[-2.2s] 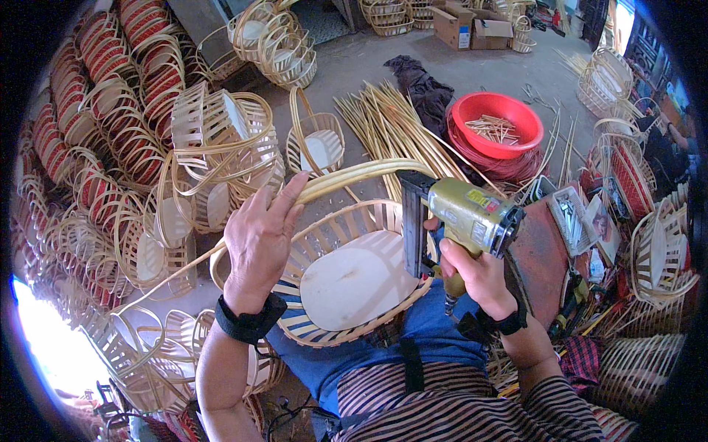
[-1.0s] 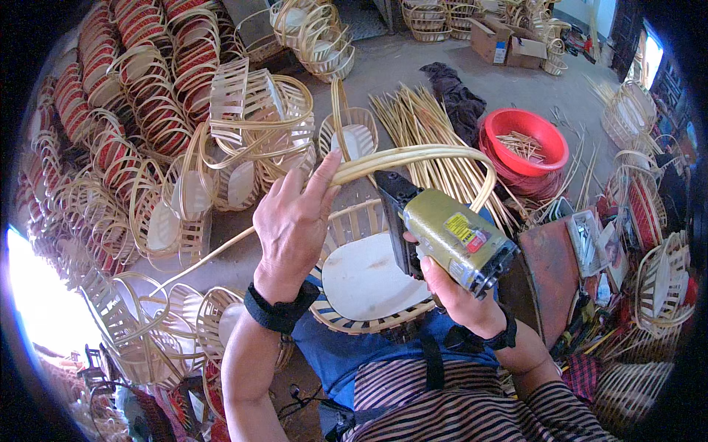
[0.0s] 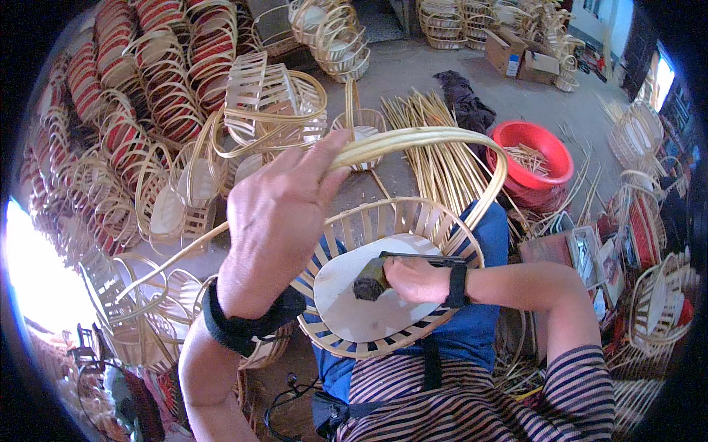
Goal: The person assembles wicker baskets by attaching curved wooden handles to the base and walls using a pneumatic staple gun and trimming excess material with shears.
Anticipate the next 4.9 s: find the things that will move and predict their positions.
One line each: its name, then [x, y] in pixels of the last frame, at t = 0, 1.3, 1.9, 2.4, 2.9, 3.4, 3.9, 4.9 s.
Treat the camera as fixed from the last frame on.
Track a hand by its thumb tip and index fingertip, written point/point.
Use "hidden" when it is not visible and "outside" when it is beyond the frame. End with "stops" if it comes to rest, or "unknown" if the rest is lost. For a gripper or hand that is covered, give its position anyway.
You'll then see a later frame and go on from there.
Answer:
oval wicker basket with arched handle: [382, 271] [397, 246] [384, 276] [380, 292] [389, 282] [392, 278] [395, 269] [413, 265]
olive pneumatic nail gun with silver magazine: [393, 274] [406, 281] [406, 281] [406, 281] [406, 281] [406, 281] [408, 261] [493, 199]
left hand: [345, 160]/[345, 127] [352, 168]/[346, 134] [294, 213]/[283, 180] [304, 204]/[297, 184] [324, 257]/[324, 258] [314, 239]/[314, 229] [317, 241]/[323, 239] [361, 208]/[354, 209]
right hand: [407, 274]/[404, 259] [405, 309]/[388, 160] [344, 173]/[340, 133] [311, 259]/[279, 147] [321, 213]/[330, 172] [333, 202]/[343, 167] [429, 276]/[424, 252] [494, 228]/[490, 200]

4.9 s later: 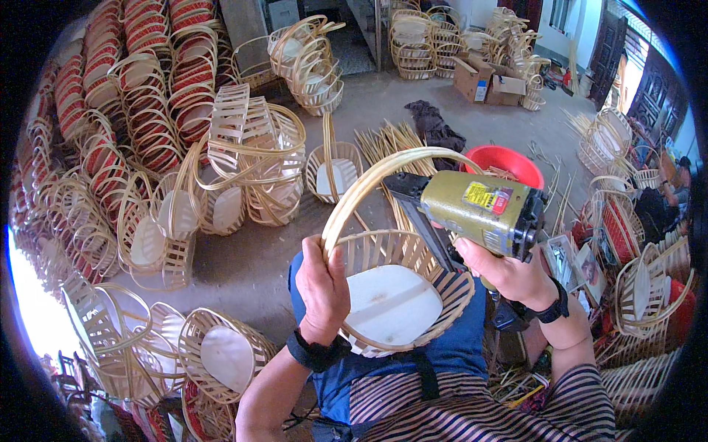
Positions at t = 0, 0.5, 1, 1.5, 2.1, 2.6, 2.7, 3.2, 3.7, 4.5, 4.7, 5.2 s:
oval wicker basket with arched handle: [396, 287] [399, 287] [396, 298] [397, 299] [362, 278] [357, 256] [359, 264] [376, 281] [379, 277] [383, 280] [385, 282] [383, 290]
olive pneumatic nail gun with silver magazine: [470, 215] [468, 209] [428, 280] [408, 288] [524, 279] [530, 297] stops
yellow-green staple gun with black magazine: hidden hidden hidden hidden hidden [557, 334] [558, 333] [567, 325] [493, 314] [444, 320] [449, 312] [439, 274]
left hand: [342, 235]/[334, 237] [346, 237]/[334, 232] [360, 222]/[339, 203] [357, 223]/[343, 198] [269, 267]/[286, 271] [345, 205]/[323, 215] [353, 210]/[330, 221] [386, 273]/[376, 223] [397, 290]/[393, 230] [407, 287]/[401, 224] [403, 283]/[375, 216] [405, 292]/[370, 223]
right hand: [472, 243]/[466, 219] [473, 233]/[465, 209] [445, 301]/[430, 232] [441, 303]/[421, 233] [530, 269]/[525, 270] [535, 304]/[539, 306] [542, 313]/[549, 315] [560, 331]/[571, 325] [499, 340]/[496, 325] [458, 339]/[449, 324] [460, 331]/[453, 316] [450, 288]/[440, 275]

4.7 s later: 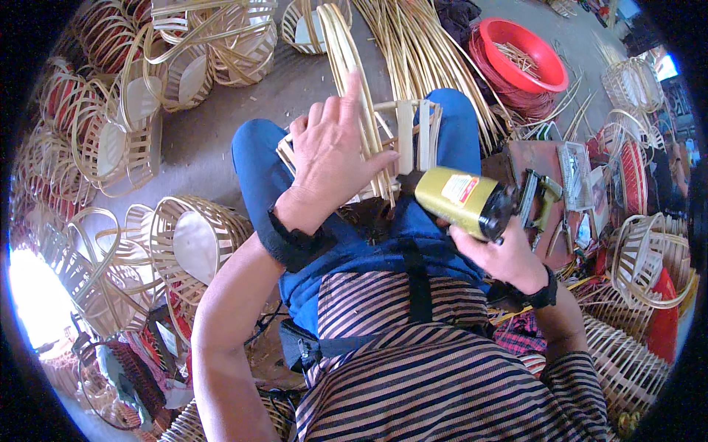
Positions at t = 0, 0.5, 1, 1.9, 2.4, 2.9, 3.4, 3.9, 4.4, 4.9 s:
oval wicker basket with arched handle: [371, 146] [368, 155] [363, 143] [337, 139] [341, 137] [331, 129] [347, 130] [366, 129] [359, 121] [232, 143]
yellow-green staple gun with black magazine: [459, 202] [452, 135] [553, 181] [551, 268] [558, 263] [566, 258] stops
white-handled pruning shears: [562, 232] hidden hidden hidden hidden [553, 218] [553, 195] [433, 177] [419, 186] [428, 183]
left hand: [394, 149]/[359, 61] [396, 160]/[351, 69] [368, 138]/[321, 63] [327, 88]/[303, 47] [332, 90]/[315, 50] [305, 83]/[284, 46] [351, 72]/[315, 46] [384, 61]/[345, 42] [369, 50]/[333, 38] [117, 178]/[136, 160]
right hand: [461, 221]/[454, 199] [455, 164]/[443, 144] [519, 204]/[523, 189] [543, 231]/[565, 226] [548, 233]/[568, 222] [544, 227]/[569, 220] [546, 210]/[543, 205] [460, 196]/[458, 168] [442, 193]/[452, 176] [442, 199]/[410, 198]

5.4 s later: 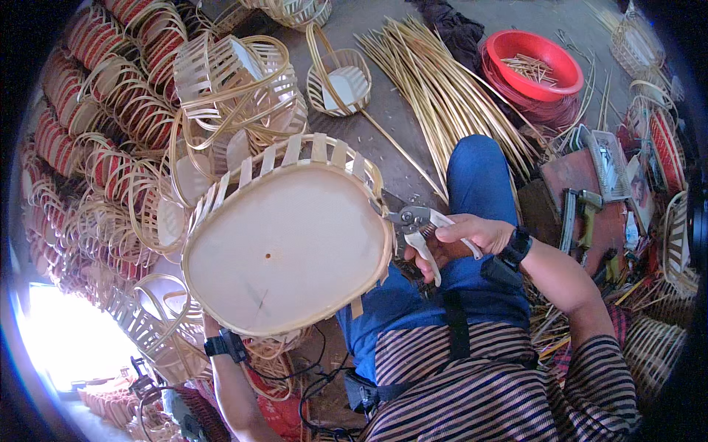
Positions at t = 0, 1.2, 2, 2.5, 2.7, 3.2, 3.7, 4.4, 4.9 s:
oval wicker basket with arched handle: [285, 234] [276, 238] [215, 192] [192, 200] [156, 205] [155, 192] [172, 194] stops
white-handled pruning shears: [420, 229] [395, 228] [598, 209] hidden hidden hidden hidden [602, 210] [602, 210]
left hand: [198, 287]/[210, 271] [202, 291]/[209, 280] [152, 265]/[155, 255] [233, 224]/[215, 218] [197, 227]/[192, 224] [184, 199]/[161, 189] [250, 216]/[241, 208] [278, 232]/[291, 237] [289, 224]/[301, 234]
right hand: [444, 227]/[416, 248] [413, 235]/[408, 263] [581, 200]/[589, 193] [495, 158]/[491, 138] [513, 160]/[508, 141] [534, 172]/[531, 149] [498, 175]/[497, 150] [478, 189]/[481, 177] [466, 180]/[475, 176]

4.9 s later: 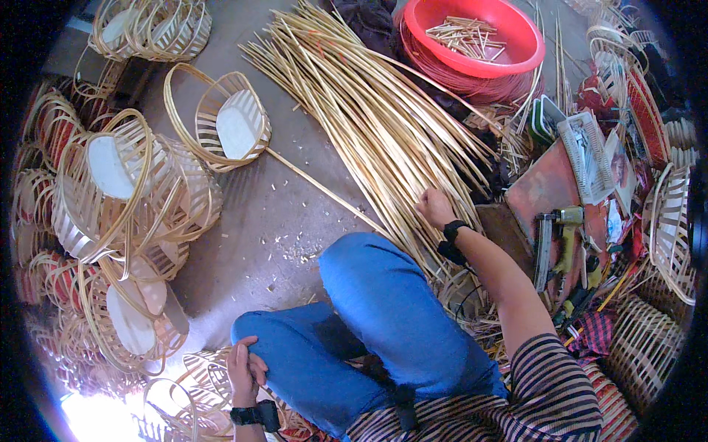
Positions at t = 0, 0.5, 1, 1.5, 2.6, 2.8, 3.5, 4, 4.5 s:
long rattan strip: [404, 171] [430, 172] [285, 189] [296, 302] [263, 244] [278, 264] [297, 237] [251, 183] outside
oval wicker basket without handle: [258, 388] [258, 388] [258, 388] [258, 388] [258, 388] [258, 388] [258, 388] [258, 388] [265, 372]
left hand: [246, 334]/[260, 331] [263, 316]/[273, 309] [207, 296]/[174, 273] [224, 336]/[207, 336] [206, 342]/[206, 349] [233, 364]/[234, 367] [287, 373]/[297, 379] [242, 382]/[214, 377] [268, 380]/[267, 382]
right hand: [422, 197]/[431, 189] [479, 240]/[485, 241] [521, 240]/[535, 240] [457, 197]/[477, 179] [397, 158]/[422, 148] [401, 177]/[426, 171] [422, 179]/[439, 189] [468, 99]/[471, 95] [570, 133]/[561, 135]

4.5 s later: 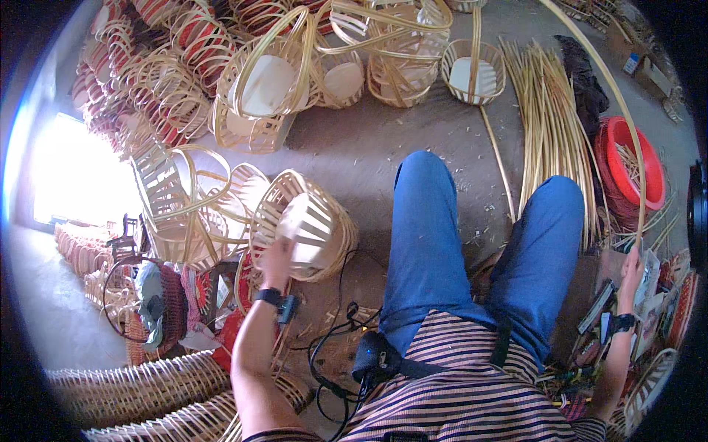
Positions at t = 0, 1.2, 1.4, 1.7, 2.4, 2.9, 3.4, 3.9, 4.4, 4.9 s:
long rattan strip: [614, 88] [532, 89] [475, 76] [483, 83] [534, 146] [557, 184] [560, 194] [542, 162] [516, 160] [509, 148]
oval wicker basket without handle: [299, 224] [512, 210] [485, 218] stops
left hand: [295, 231]/[286, 234] [512, 153]/[508, 123] [442, 60]/outside [347, 42]/outside [429, 80]/[422, 71] [490, 140]/[473, 129] [499, 157]/[483, 152] [467, 121]/[450, 114] [447, 135]/[430, 131] [424, 113]/[409, 106]
right hand: [638, 242]/[631, 244] [570, 237]/[574, 242] [605, 252]/[615, 261] [630, 262]/[635, 275] [619, 225]/[628, 222] [608, 229]/[617, 233] [598, 251]/[603, 256] [582, 194]/[593, 203] [582, 196]/[591, 203] [583, 192]/[594, 193]

